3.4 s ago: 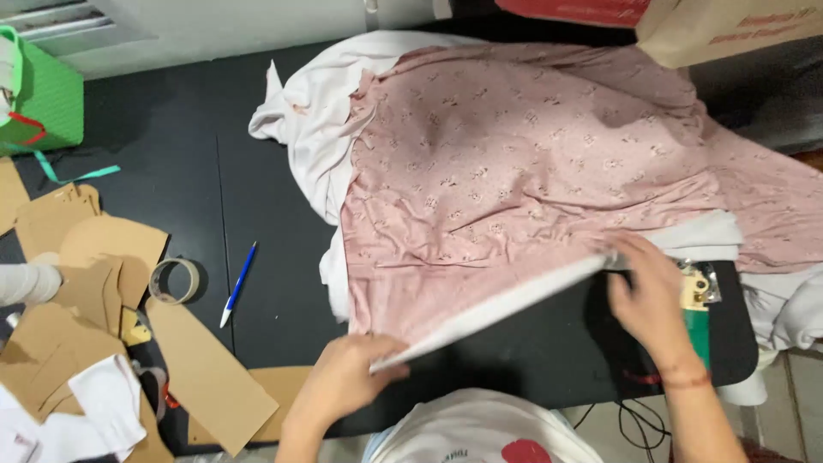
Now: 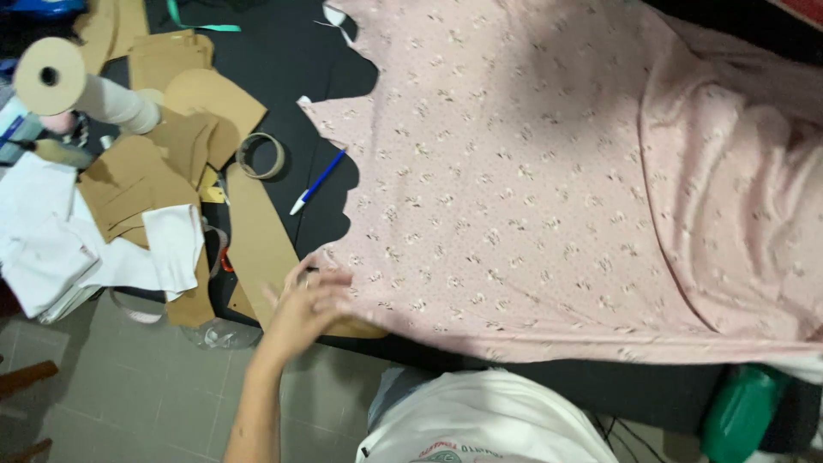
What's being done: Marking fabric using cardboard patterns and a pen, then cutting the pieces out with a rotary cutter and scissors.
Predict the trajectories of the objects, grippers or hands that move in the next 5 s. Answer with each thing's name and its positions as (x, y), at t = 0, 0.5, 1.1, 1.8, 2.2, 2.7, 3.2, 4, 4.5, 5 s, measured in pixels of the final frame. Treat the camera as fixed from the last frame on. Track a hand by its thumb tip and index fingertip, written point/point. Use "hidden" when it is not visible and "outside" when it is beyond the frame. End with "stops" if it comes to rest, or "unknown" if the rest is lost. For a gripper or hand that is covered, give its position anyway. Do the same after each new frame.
pink floral fabric with white reverse: (553, 206) (554, 154) (565, 145) (581, 133) (575, 137) (575, 150) (572, 91) (521, 140) (533, 140) (554, 178)
left hand: (347, 312)/(352, 303) (364, 112)/(363, 116) (369, 97)/(366, 92) (361, 185)/(353, 187) (340, 208)/(345, 205) (320, 210)/(328, 194) (216, 51)/(244, 0) (336, 273)/(325, 268) (334, 275)/(333, 243) (319, 289)/(325, 246)

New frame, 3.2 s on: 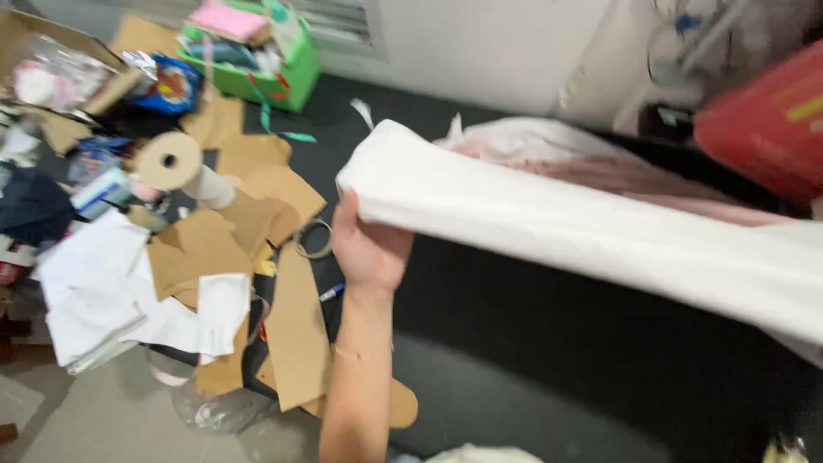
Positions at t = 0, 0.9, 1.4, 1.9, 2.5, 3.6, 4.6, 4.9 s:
pink floral fabric with white reverse: (579, 219) (535, 253) (544, 253) (564, 289) (539, 275) stops
tapered cardboard pattern: (297, 328) (297, 328) (297, 328) (297, 328) (297, 328) (297, 328) (277, 322) (242, 316)
left hand: (351, 190)/(370, 158) (372, 360)/(364, 354) (371, 361)/(373, 331) (356, 374)/(369, 333) (450, 299)/(448, 268) (217, 351)/(227, 344) (204, 373)/(223, 359) (156, 379)/(201, 311)
right hand: (785, 168)/(776, 139) (331, 417)/(319, 405) unknown

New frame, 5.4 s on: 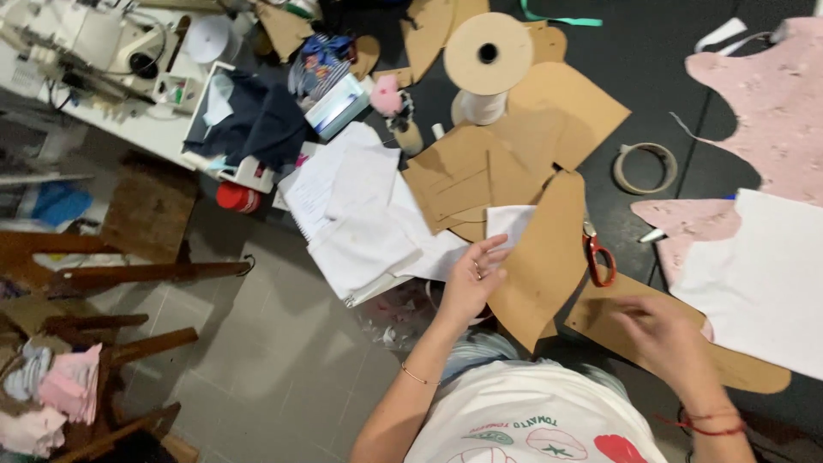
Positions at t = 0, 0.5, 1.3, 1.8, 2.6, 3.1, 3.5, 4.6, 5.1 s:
pink floral fabric with white reverse: (765, 193) (765, 193) (765, 193) (765, 193) (765, 193) outside outside outside outside
tapered cardboard pattern: (540, 261) (516, 259) (518, 253) (509, 247) (485, 248) stops
long cardboard pattern with rounded tip: (656, 332) (661, 331) (645, 346) (807, 408) (641, 215) (621, 214) stops
left hand: (504, 273)/(507, 240) (479, 277)/(487, 251) (471, 267)/(481, 248) (487, 249)/(500, 235) (681, 249)/(648, 223) (792, 355)/(798, 352) (819, 314)/(822, 325) outside (804, 214)/(816, 189)
right hand: (616, 320)/(612, 307) (683, 309)/(662, 297) (630, 316)/(647, 314) outside/(809, 368) outside outside outside outside outside

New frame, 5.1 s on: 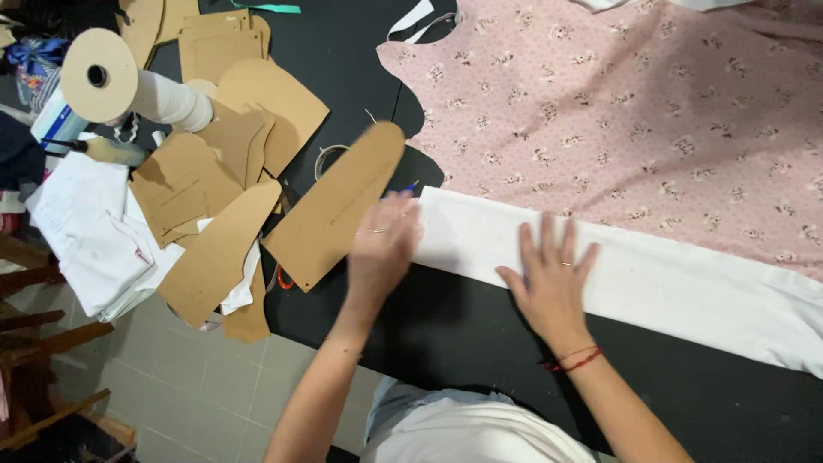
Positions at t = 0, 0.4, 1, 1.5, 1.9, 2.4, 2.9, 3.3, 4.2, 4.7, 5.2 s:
long cardboard pattern with rounded tip: (334, 208) (332, 196) (527, 268) (549, 258) (529, 251) stops
left hand: (414, 221)/(411, 198) (370, 201)/(332, 151) (559, 264)/(576, 247) (469, 302)/(466, 264) (423, 274)/(440, 259) (467, 284)/(498, 271) (465, 286)/(496, 273) (521, 277)/(516, 240) (523, 279)/(521, 234) (511, 279)/(505, 240) (499, 281)/(498, 251)
right hand: (495, 267)/(516, 224) (405, 314)/(402, 285) (601, 291)/(610, 267) (624, 268)/(630, 267) (604, 260)/(611, 258) (601, 257)/(606, 254) (602, 259)/(614, 250) (604, 260)/(625, 240) (615, 266)/(636, 247) (606, 263)/(621, 244) (407, 200)/(399, 193)

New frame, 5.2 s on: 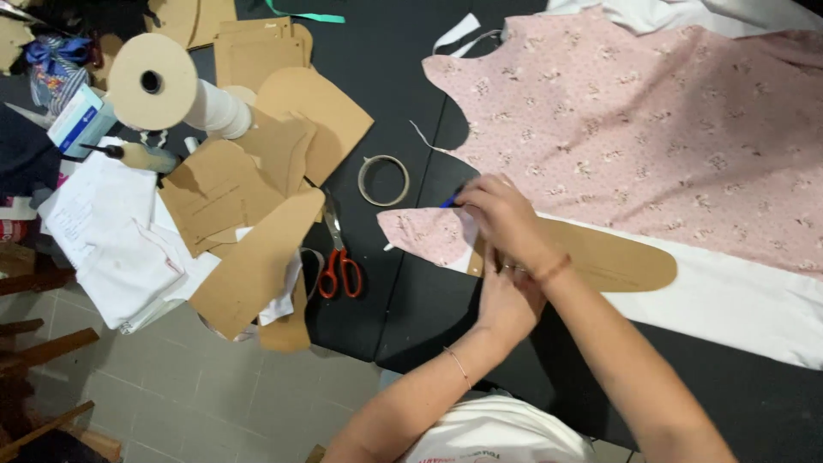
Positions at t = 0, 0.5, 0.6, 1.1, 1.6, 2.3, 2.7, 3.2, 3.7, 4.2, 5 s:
blue and white pen: (449, 202) (440, 188) (470, 166) (502, 240) (530, 190) (583, 230) (666, 259) (730, 299) (650, 336) (647, 359) (649, 376)
left hand: (556, 291)/(550, 262) (523, 286)/(539, 252) (522, 284)/(536, 253) (532, 297)/(524, 290) (522, 290)/(536, 258) (523, 287)/(552, 245) (519, 290)/(555, 248) (603, 282)/(638, 280) (614, 279)/(660, 281) (578, 291)/(623, 274) (556, 300)/(584, 304)
right hand: (466, 212)/(461, 206) (472, 182)/(476, 185) (495, 178)/(501, 177) (472, 258)/(471, 249) (492, 205)/(493, 195) (556, 221)/(553, 213) (641, 243)/(639, 239) (713, 275)/(713, 270) (663, 313)/(672, 307) (631, 364)/(630, 373) outside

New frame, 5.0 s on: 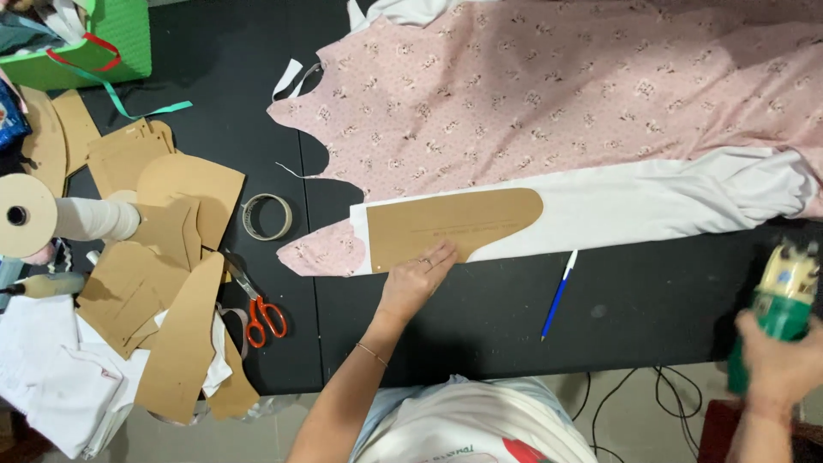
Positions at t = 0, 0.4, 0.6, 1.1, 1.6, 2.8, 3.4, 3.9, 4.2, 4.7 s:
long cardboard pattern with rounded tip: (453, 226) (443, 217) (370, 152) (289, 167) stops
green electric rotary cutter: (775, 315) (563, 354) (459, 345) (395, 298) (381, 258) (465, 215) (535, 224) (567, 201) (573, 199) (567, 183)
left hand: (436, 259)/(455, 252) (417, 241)/(434, 233) (301, 188)/(315, 185) (355, 251)/(364, 238) (353, 246)/(364, 235) (357, 246)/(368, 234) (349, 253)/(357, 244) (421, 249)/(424, 232) (454, 223)/(453, 199) (454, 223)/(454, 197)
right hand: (745, 310)/(794, 314) (577, 357)/(559, 340) (468, 344)/(484, 337) (419, 306)/(461, 316) (419, 271)/(457, 290) (500, 235)/(512, 245) (542, 235)/(563, 226) (571, 224)/(577, 196) (585, 230)/(585, 193) (587, 218)/(582, 187)

